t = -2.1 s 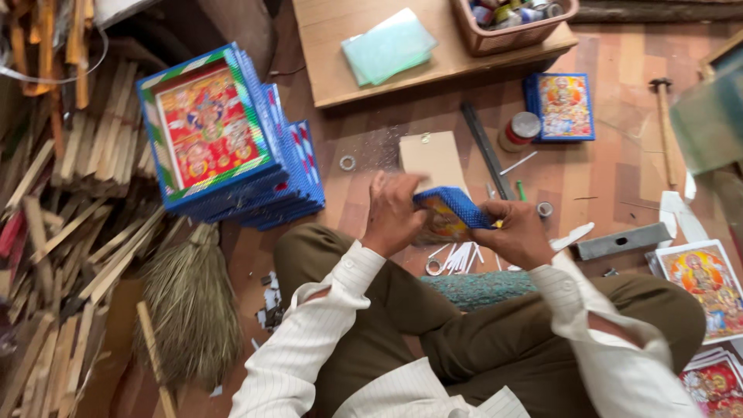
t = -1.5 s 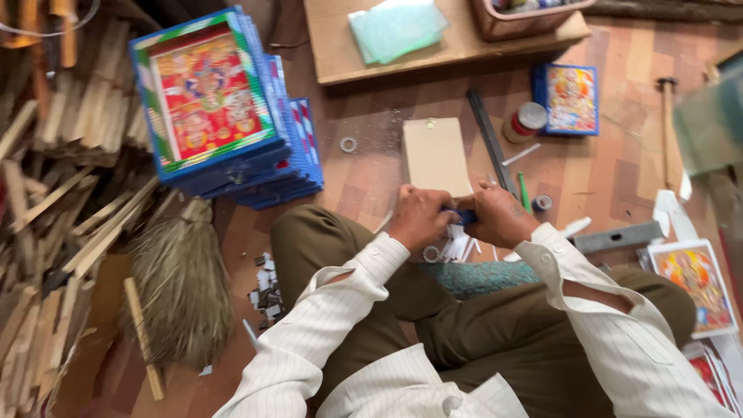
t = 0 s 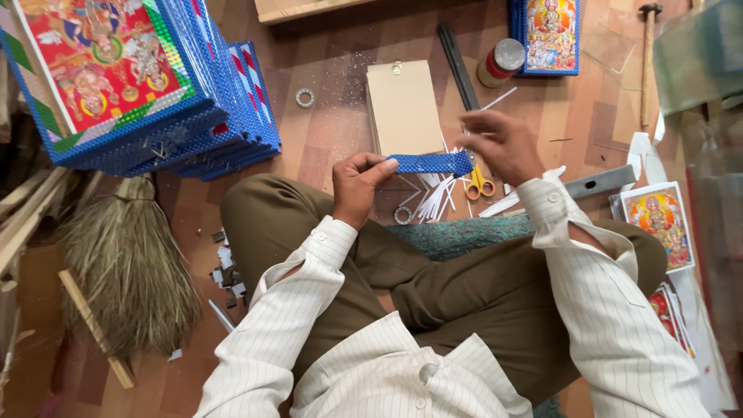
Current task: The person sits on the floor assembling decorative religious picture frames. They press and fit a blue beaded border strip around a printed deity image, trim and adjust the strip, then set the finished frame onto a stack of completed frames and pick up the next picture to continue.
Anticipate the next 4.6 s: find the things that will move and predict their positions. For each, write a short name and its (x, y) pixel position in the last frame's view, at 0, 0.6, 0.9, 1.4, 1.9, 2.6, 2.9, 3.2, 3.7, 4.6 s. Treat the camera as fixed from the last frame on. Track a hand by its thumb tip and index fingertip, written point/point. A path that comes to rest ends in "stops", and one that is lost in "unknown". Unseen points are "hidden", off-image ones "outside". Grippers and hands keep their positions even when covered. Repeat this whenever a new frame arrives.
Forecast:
left hand: (390, 163)/(389, 164) (396, 156)/(395, 162) (389, 148)/(388, 156) (392, 149)/(389, 155) (396, 146)/(392, 153) (397, 144)/(394, 152) (396, 144)/(393, 152) (400, 142)/(396, 148) stops
right hand: (464, 142)/(466, 121) (500, 203)/(502, 199) (499, 195)/(502, 195) (520, 179)/(519, 181) (505, 195)/(506, 193) (511, 126)/(514, 97) (467, 130)/(472, 117) (448, 129)/(453, 116) (440, 133)/(442, 125) (445, 106)/(449, 99)

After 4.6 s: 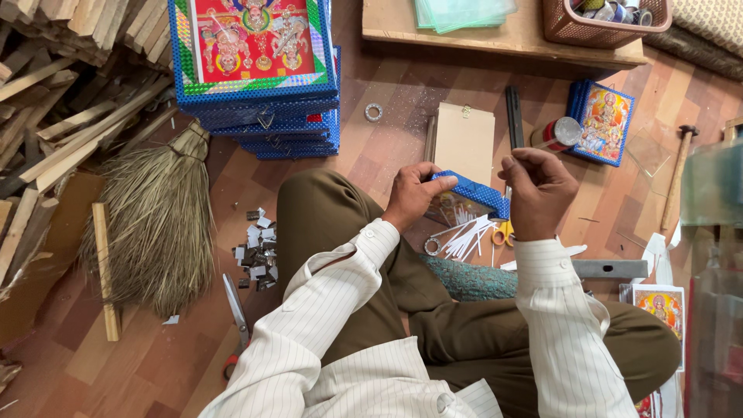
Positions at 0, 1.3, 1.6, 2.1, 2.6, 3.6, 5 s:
small blue-bordered deity picture frame: (467, 199) (467, 199) (463, 201) (456, 204) (456, 201) (458, 211) (442, 201)
left hand: (452, 179)/(446, 184) (452, 182)/(447, 185) (455, 188)/(445, 189) (449, 190)/(443, 194) (449, 193)/(448, 194) (449, 195)/(445, 195) (422, 176)/(432, 176)
right hand: (508, 159)/(514, 154) (530, 163)/(537, 160) (544, 201)/(547, 198) (468, 219)/(470, 203) (473, 207)/(476, 197) (480, 203)/(492, 193) (464, 211)/(466, 201)

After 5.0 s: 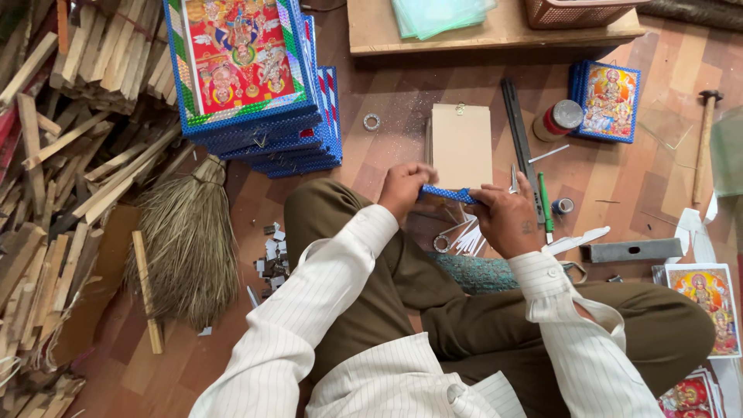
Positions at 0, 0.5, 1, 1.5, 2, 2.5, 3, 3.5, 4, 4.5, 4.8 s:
small blue-bordered deity picture frame: (448, 199) (458, 200) (458, 198) (458, 201) (466, 196) (465, 200) (464, 204) (466, 204) (466, 200) (462, 209) (459, 213)
left hand: (426, 177)/(436, 176) (442, 198)/(442, 190) (434, 195)/(433, 186) (437, 202)/(434, 194) (448, 203)/(446, 178) (445, 200)/(451, 188) (441, 206)/(463, 189) (444, 209)/(465, 191) (441, 210)/(466, 191) (437, 211)/(455, 175) (451, 204)/(453, 195)
right hand: (470, 206)/(471, 195) (468, 208)/(470, 195) (450, 215)/(457, 195) (461, 213)/(462, 197) (464, 215)/(470, 198) (425, 239)/(435, 240) (421, 251)/(432, 246) (417, 258)/(428, 252) (418, 258)/(426, 251) (451, 227)/(455, 220) (469, 216)/(471, 213)

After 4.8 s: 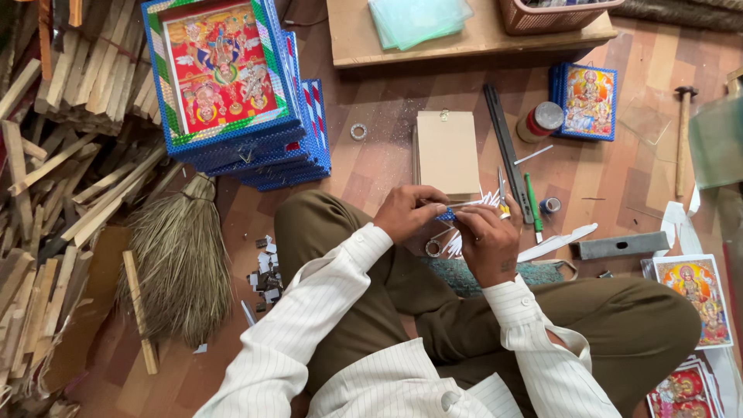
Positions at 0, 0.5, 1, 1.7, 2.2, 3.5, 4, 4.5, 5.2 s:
small blue-bordered deity picture frame: (448, 217) (437, 217) (428, 219) (440, 226) (435, 227) (430, 225) (466, 180) (441, 175) (442, 174)
left hand: (441, 208)/(442, 200) (430, 208)/(430, 205) (425, 204)/(424, 206) (441, 210)/(444, 208) (437, 207)/(430, 208) (406, 198)/(406, 189) (390, 173)/(390, 169) (426, 209)/(425, 206) (438, 206)/(444, 198)
right hand: (458, 220)/(460, 217) (452, 230)/(451, 219) (450, 233)/(453, 220) (456, 225)/(458, 220) (457, 225)/(459, 221) (456, 226)/(449, 214) (513, 192)/(512, 186) (478, 196)/(475, 198) (450, 217)/(452, 209)

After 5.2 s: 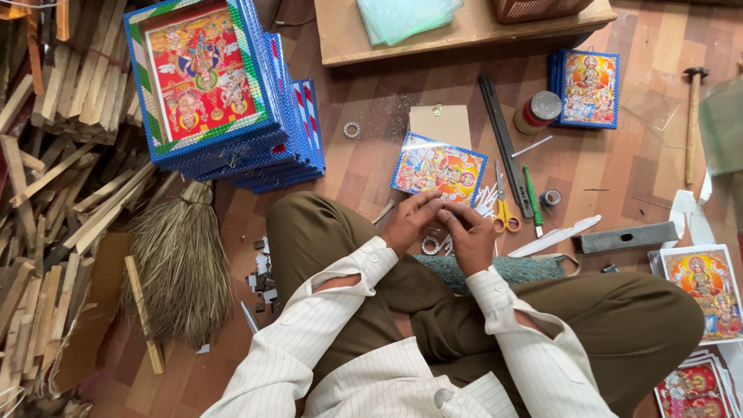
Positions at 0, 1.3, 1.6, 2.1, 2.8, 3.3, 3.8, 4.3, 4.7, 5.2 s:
roll of blue patterned border tape: hidden hidden (456, 218) (457, 223) (459, 230) (460, 219) (460, 222) (453, 221) (437, 220) (380, 189)
left hand: (435, 202)/(442, 194) (444, 213)/(448, 201) (445, 210)/(447, 197) (448, 212)/(439, 193) (458, 245)/(456, 230) (471, 239)/(459, 230) (464, 229)/(458, 223) (459, 231)/(452, 230) (432, 226)/(430, 225) (388, 193)/(378, 192)
right hand: (447, 213)/(449, 204) (461, 215)/(462, 212) (461, 216)/(457, 209) (451, 227)/(451, 217) (497, 208)/(505, 211) (475, 198)/(474, 201) (470, 198)/(472, 200) (467, 198)/(469, 197) (468, 197)/(470, 198) (474, 195)/(476, 194)

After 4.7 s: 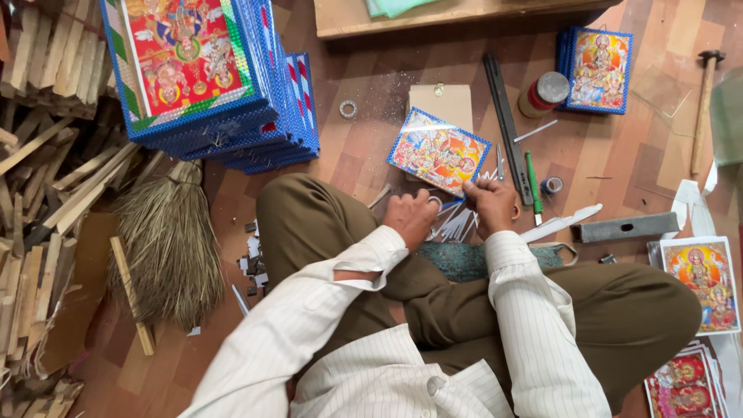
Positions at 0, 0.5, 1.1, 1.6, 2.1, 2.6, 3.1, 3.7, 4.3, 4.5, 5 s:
small blue-bordered deity picture frame: (439, 152) (441, 152) (441, 152) (442, 151) (441, 150) (441, 151) (445, 154) (450, 153) (468, 144) (452, 132) (443, 137)
roll of blue patterned border tape: (434, 206) (377, 172) (381, 171) (380, 169) (381, 166) (381, 168) (390, 182) (399, 189) hidden hidden hidden
left hand: (429, 212)/(427, 210) (385, 177)/(375, 175) (394, 175)/(389, 164) (394, 168)/(389, 164) (393, 168)/(388, 163) (393, 168)/(389, 164) (398, 183)/(395, 179) (403, 182)/(401, 183) (424, 175)/(407, 147) (429, 141)/(399, 89) (420, 124)/(418, 117)
right hand: (467, 182)/(469, 184) (473, 180)/(475, 180) (472, 198)/(479, 186) (471, 192)/(476, 190) (470, 192)/(476, 189) (470, 190)/(477, 185) (478, 178)/(495, 179) (418, 178)/(429, 186) (465, 185)/(470, 174) (490, 159)/(496, 146) (483, 150)/(480, 134)

